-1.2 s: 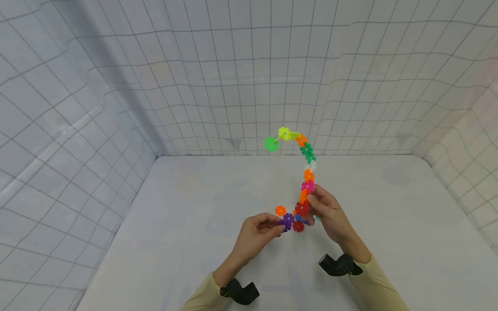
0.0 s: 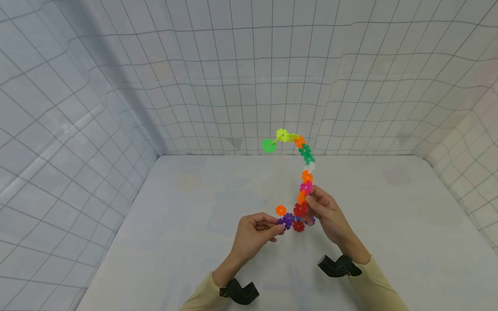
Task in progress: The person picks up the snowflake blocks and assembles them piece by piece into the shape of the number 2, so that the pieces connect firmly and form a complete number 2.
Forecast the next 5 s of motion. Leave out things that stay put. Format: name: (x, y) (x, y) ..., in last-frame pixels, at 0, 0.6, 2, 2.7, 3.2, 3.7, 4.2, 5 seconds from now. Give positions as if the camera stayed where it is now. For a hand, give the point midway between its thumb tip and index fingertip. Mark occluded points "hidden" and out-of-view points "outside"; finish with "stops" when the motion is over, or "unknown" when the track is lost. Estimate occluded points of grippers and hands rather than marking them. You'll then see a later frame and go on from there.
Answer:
multicolored snowflake block chain: (307, 176) (306, 180) (303, 186) (304, 186) (302, 187) (299, 186) (297, 185) (284, 175)
purple snowflake block: (284, 223) (285, 221) (282, 224) (279, 222) (280, 222) (280, 222) (277, 220) (269, 212)
left hand: (274, 227) (275, 226) (272, 224) (269, 223) (269, 222) (271, 220) (266, 218) (259, 211)
right hand: (296, 197) (292, 204) (287, 210) (285, 210) (283, 210) (284, 207) (284, 206) (297, 206)

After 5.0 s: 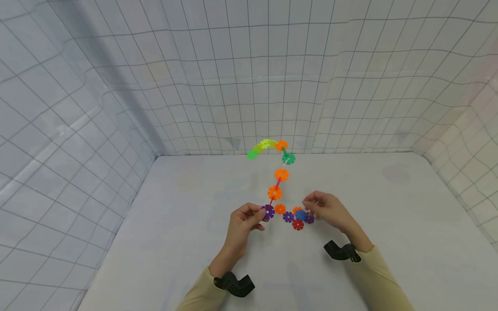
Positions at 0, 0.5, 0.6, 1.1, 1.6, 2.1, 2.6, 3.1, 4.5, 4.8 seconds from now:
multicolored snowflake block chain: (282, 175) (277, 173) (277, 173) (279, 175) (283, 177) (284, 177) (286, 179) (289, 182) (279, 174) (277, 174)
blue snowflake block: (300, 215) (302, 214) (303, 211) (290, 209) (280, 210) (280, 211) (281, 213) (279, 215) (273, 207) (270, 206)
right hand: (296, 205) (293, 216) (295, 215) (282, 213) (275, 214) (276, 214) (275, 214) (273, 216) (298, 210) (295, 218)

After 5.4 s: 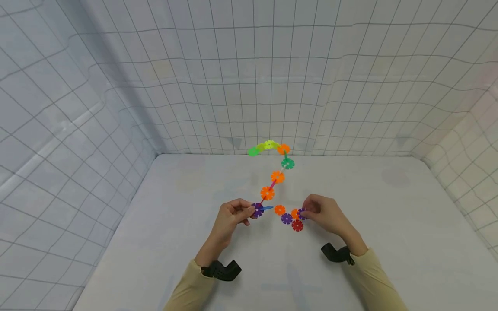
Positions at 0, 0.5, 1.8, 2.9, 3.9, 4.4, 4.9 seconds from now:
multicolored snowflake block chain: (278, 177) (281, 180) (288, 187) (287, 187) (280, 190) (271, 201) (272, 206)
purple snowflake block: (257, 210) (259, 212) (262, 217) (262, 216) (258, 218) (254, 227) (256, 231)
blue snowflake block: (268, 208) (270, 210) (272, 216) (272, 215) (267, 218) (261, 226) (263, 230)
purple snowflake block: (303, 214) (291, 208) (281, 216) (281, 215) (275, 217) (268, 225) (270, 229)
left hand: (246, 209) (249, 210) (253, 214) (254, 214) (248, 217) (244, 225) (247, 228)
right hand: (295, 213) (286, 207) (276, 214) (276, 215) (269, 216) (264, 223) (266, 227)

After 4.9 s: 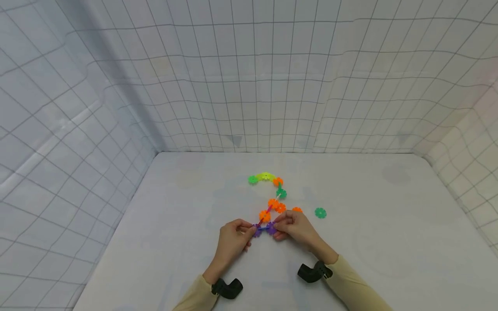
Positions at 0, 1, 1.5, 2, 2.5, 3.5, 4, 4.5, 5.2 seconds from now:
left hand: (247, 227) (258, 229) stops
right hand: (266, 225) (266, 227) (265, 227) (267, 223) (264, 225) (264, 225) (266, 225) (266, 227) (285, 215)

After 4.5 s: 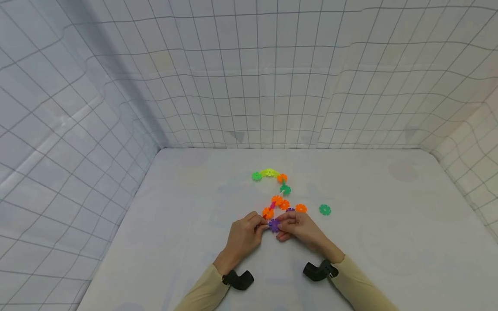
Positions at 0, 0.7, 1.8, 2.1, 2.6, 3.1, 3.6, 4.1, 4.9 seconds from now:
purple snowflake block: (291, 211) (291, 211) (287, 224) stops
right hand: (269, 224) (289, 212) (282, 223) (280, 225) (280, 227) (278, 227) (286, 207) (278, 205) (282, 211)

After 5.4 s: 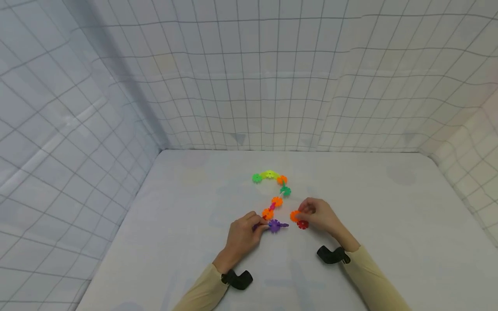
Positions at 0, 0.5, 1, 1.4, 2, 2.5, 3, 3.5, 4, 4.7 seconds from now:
orange snowflake block: (296, 216) (294, 226) stops
right hand: (290, 215) (285, 222) (287, 221) (283, 224) (283, 224) (283, 224) (286, 223) (287, 223) (304, 211) (290, 223)

